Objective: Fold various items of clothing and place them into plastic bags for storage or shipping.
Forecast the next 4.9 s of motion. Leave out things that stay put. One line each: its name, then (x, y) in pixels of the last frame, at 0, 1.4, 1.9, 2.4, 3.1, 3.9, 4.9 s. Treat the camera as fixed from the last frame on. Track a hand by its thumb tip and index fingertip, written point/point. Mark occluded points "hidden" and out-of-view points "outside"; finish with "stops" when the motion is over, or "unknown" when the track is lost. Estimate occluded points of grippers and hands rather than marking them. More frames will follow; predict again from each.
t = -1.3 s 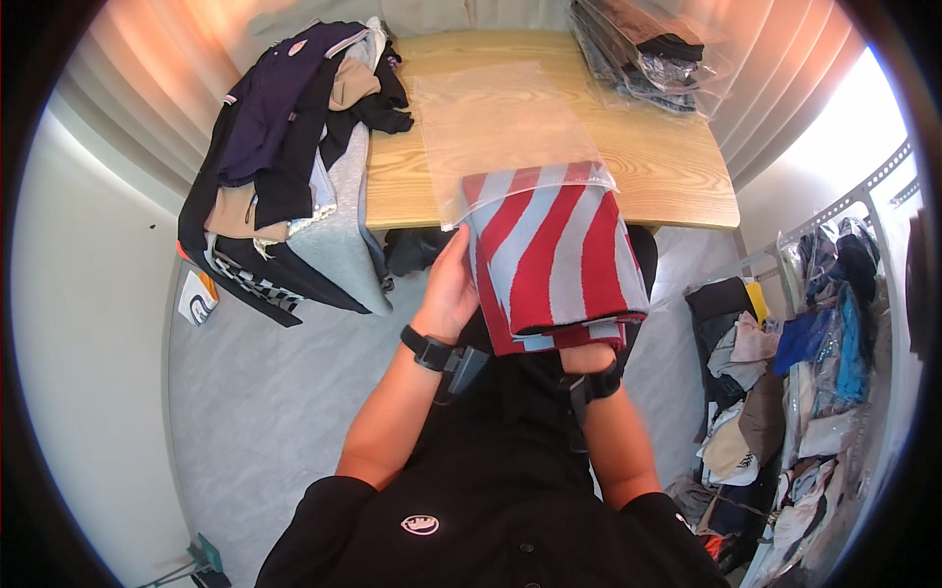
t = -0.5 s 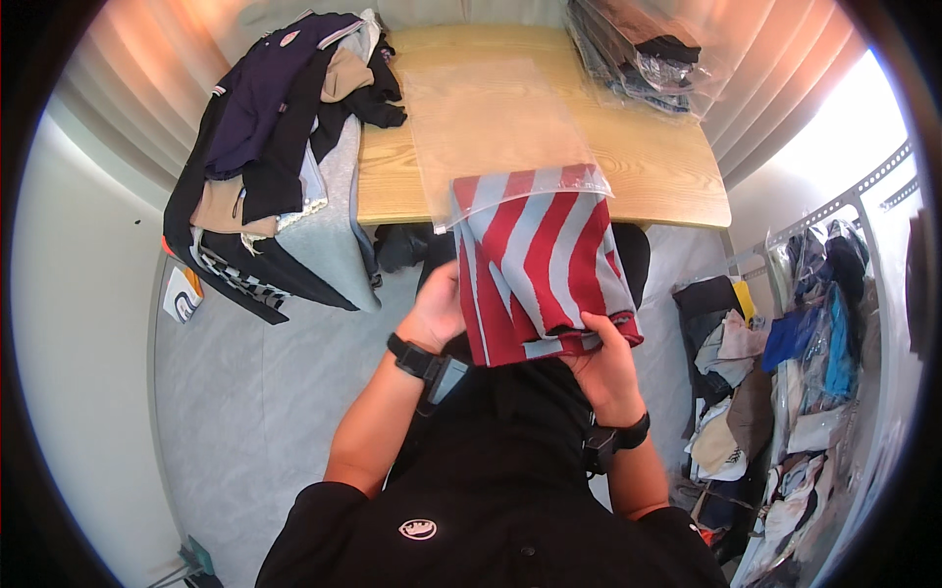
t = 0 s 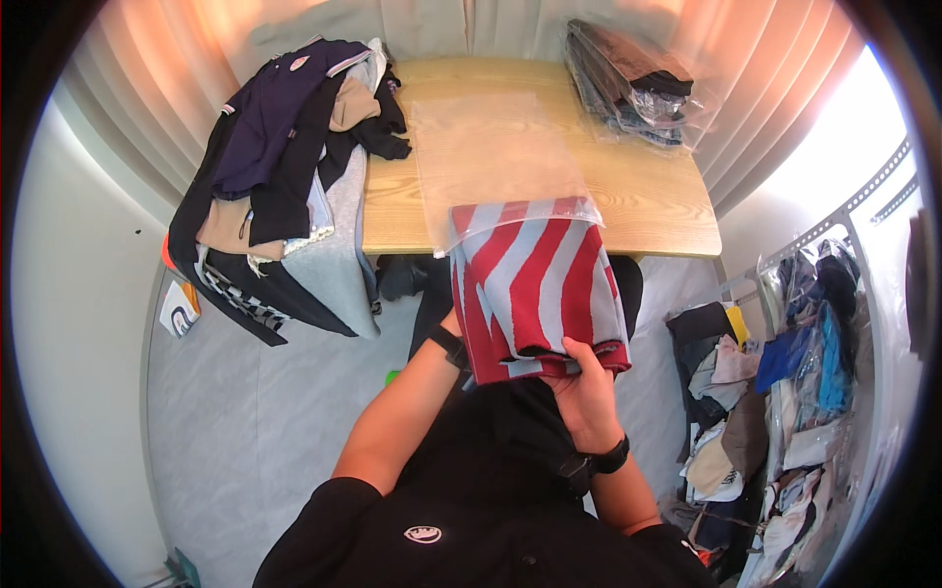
red and gray striped garment: (536, 288) (489, 159) (489, 159) (493, 165) (496, 182) (588, 204) (641, 52)
frosted zip plastic bag: (495, 169) (499, 186) (499, 185) (503, 187) (505, 211) (599, 201) (645, 55)
left hand: (502, 259)/(529, 250) (490, 278)/(501, 287) (437, 264)/(440, 285) (457, 283)/(461, 304) (435, 297)/(434, 319) (482, 308)/(496, 295) (475, 216)/(475, 206)
right hand: (573, 337)/(575, 314) (521, 200)/(526, 190) (460, 291)/(457, 306) (465, 282)/(459, 309) (615, 264)/(600, 276) (666, 213)/(633, 214) (693, 96)/(688, 92)

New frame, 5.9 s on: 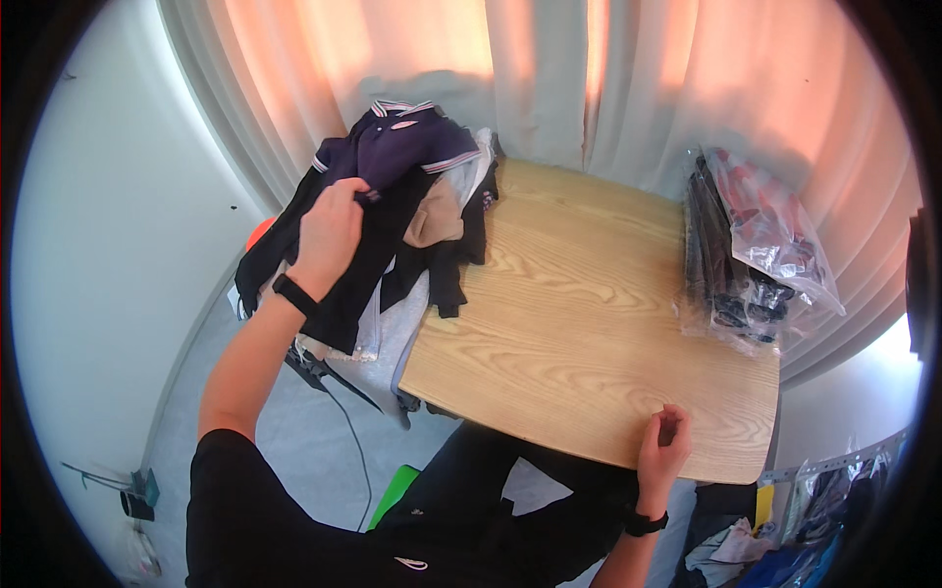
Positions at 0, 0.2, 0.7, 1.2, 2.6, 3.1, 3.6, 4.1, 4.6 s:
navy polo shirt: (375, 169) (388, 227) (506, 362) (600, 392) (563, 352) (551, 361) (553, 365) (539, 371) (534, 381)
left hand: (360, 203)/(368, 189) (436, 265)/(450, 245) (527, 516)/(567, 471) (488, 295)/(471, 263) (503, 293)/(502, 280) (507, 288)/(507, 271) (502, 267)/(497, 269) (501, 275)/(508, 264) (507, 290)/(504, 289)
right hand: (660, 417)/(668, 408) (658, 416)/(663, 404) (643, 373)/(612, 355) (740, 397)/(735, 376) (491, 352)/(493, 319) (530, 471)/(543, 453) (562, 471)/(550, 462) (485, 497)/(482, 502) (619, 381)/(623, 394)

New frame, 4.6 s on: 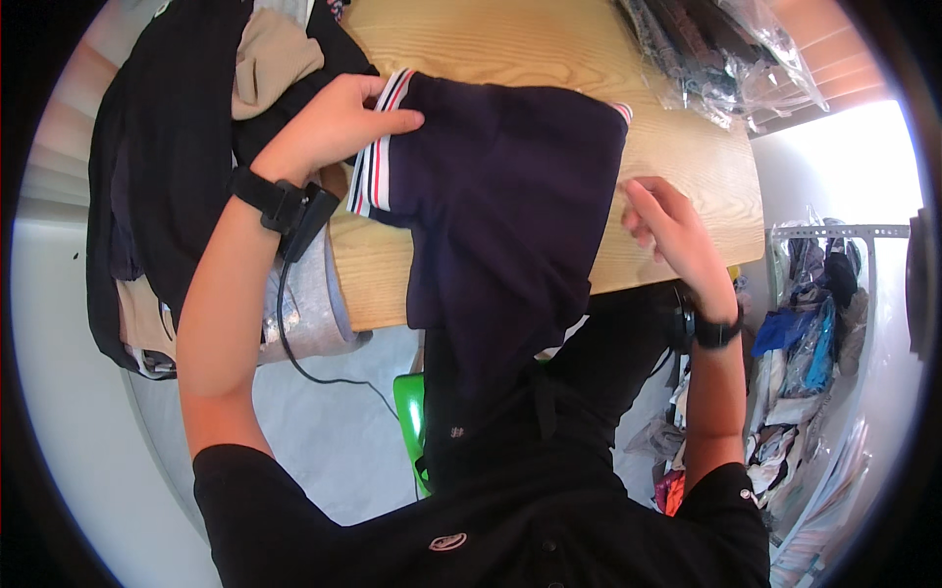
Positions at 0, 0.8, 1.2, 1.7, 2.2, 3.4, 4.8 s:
navy polo shirt: (503, 218) (508, 178) (502, 183) (495, 190) (498, 189) (487, 187) (512, 118)
left hand: (423, 115)/(413, 116) (386, 97)/(380, 77) (388, 96)/(381, 70) (385, 91)/(381, 67) (377, 75)/(372, 49) (356, 100)/(380, 77) (419, 11)/(390, 32)
right hand: (633, 189)/(635, 202) (607, 254)/(614, 217) (587, 335)/(610, 299) (578, 333)/(601, 330) (585, 340)/(603, 327) (556, 354)/(558, 334) (494, 289)/(506, 245)

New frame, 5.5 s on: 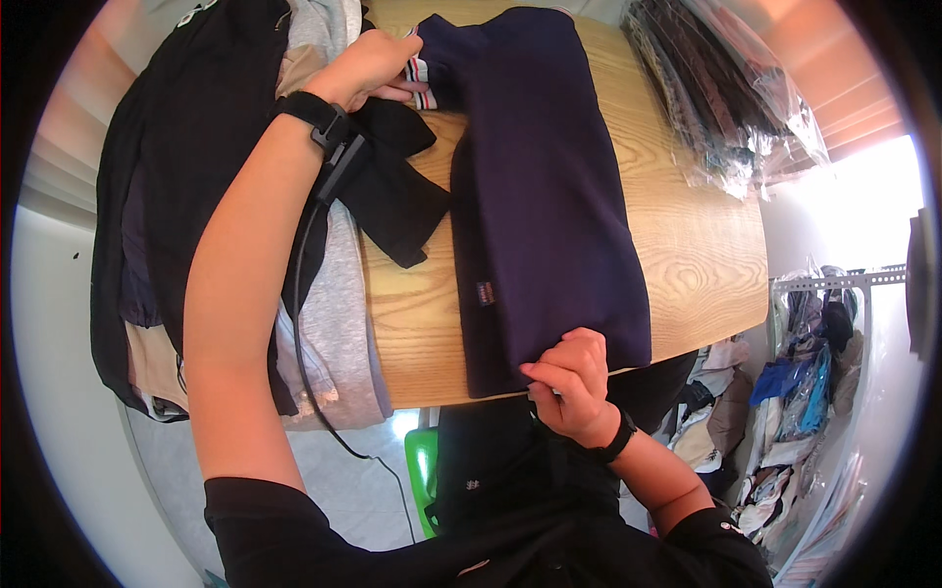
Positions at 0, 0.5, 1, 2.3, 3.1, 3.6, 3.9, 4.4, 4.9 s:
navy polo shirt: (545, 198) (535, 205) (538, 228) (526, 242) (538, 243) (528, 266) (558, 319) (596, 239) (581, 226)
left hand: (425, 45)/(423, 63) (427, 76)/(410, 73) (469, 93)/(414, 100) (550, 99)/(536, 70) (497, 258)/(486, 189) (456, 427)/(424, 407) (526, 500)/(519, 475) (525, 152)/(484, 182) (537, 169)/(527, 166)
right hand: (533, 371)/(533, 362) (583, 386)/(565, 348) (575, 421)/(558, 399) (559, 85)/(540, 93) (582, 409)/(598, 389) (593, 428)/(572, 420) (641, 478)/(621, 473) (688, 172)/(670, 158) (648, 172)/(644, 149)

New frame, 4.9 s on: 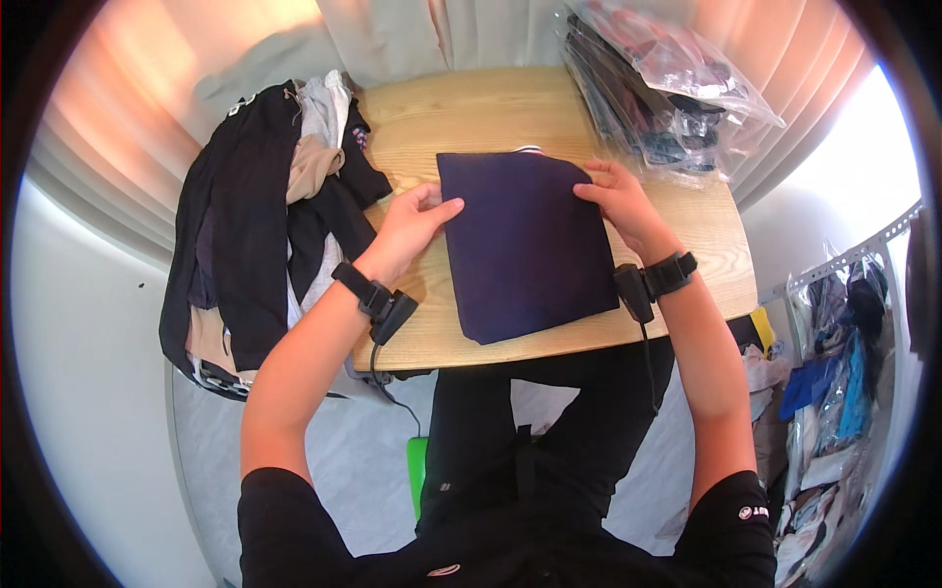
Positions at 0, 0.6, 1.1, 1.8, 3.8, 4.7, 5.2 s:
navy polo shirt: (527, 243) (518, 218) (483, 218) (483, 218) (516, 401) (577, 416) (574, 373)
clear glossy plastic bag: hidden hidden hidden hidden (536, 207) (536, 205) (534, 260)
left hand: (466, 199)/(464, 199) (502, 312)/(493, 258) (497, 359)/(481, 280) unknown
right hand: (578, 186)/(585, 168) (528, 278)/(525, 230) (620, 329)/(627, 282) unknown

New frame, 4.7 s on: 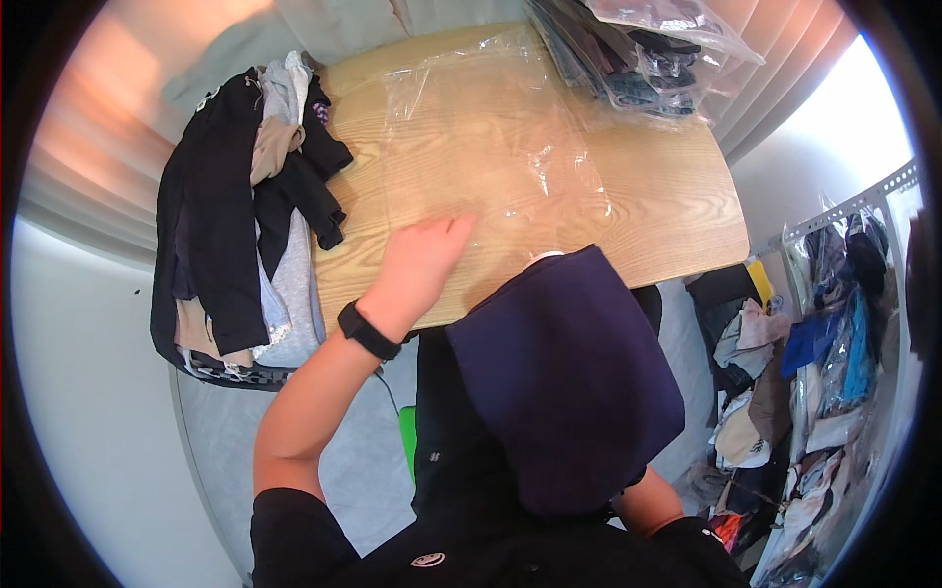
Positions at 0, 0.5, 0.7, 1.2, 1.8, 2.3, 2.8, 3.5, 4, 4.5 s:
navy polo shirt: (567, 375) (560, 330) (526, 296) (498, 223) (472, 218) (466, 194) (457, 196) (488, 107) (613, 1) outside
clear glossy plastic bag: (493, 154) (463, 202) (451, 207) (439, 211) (426, 203) (430, 209) (450, 213) (530, 61) (619, 8) (599, 18)
left hand: (452, 249)/(471, 219) (455, 320)/(481, 297) (467, 336)/(494, 313) (469, 334)/(491, 292) (488, 316)/(505, 271) (496, 345)/(499, 296) (372, 271)/(370, 251) (456, 180)/(413, 117) (573, 28)/(543, 21) (511, 58)/(497, 47)
right hand: (529, 359)/(523, 324) (513, 316)/(510, 277) (505, 286)/(503, 245) (580, 271)/(557, 245) (514, 308)/(496, 278) (521, 266)/(516, 242) (534, 173)/(564, 141) (640, 119)/(656, 74) (692, 17)/(713, 14) (687, 0)/outside

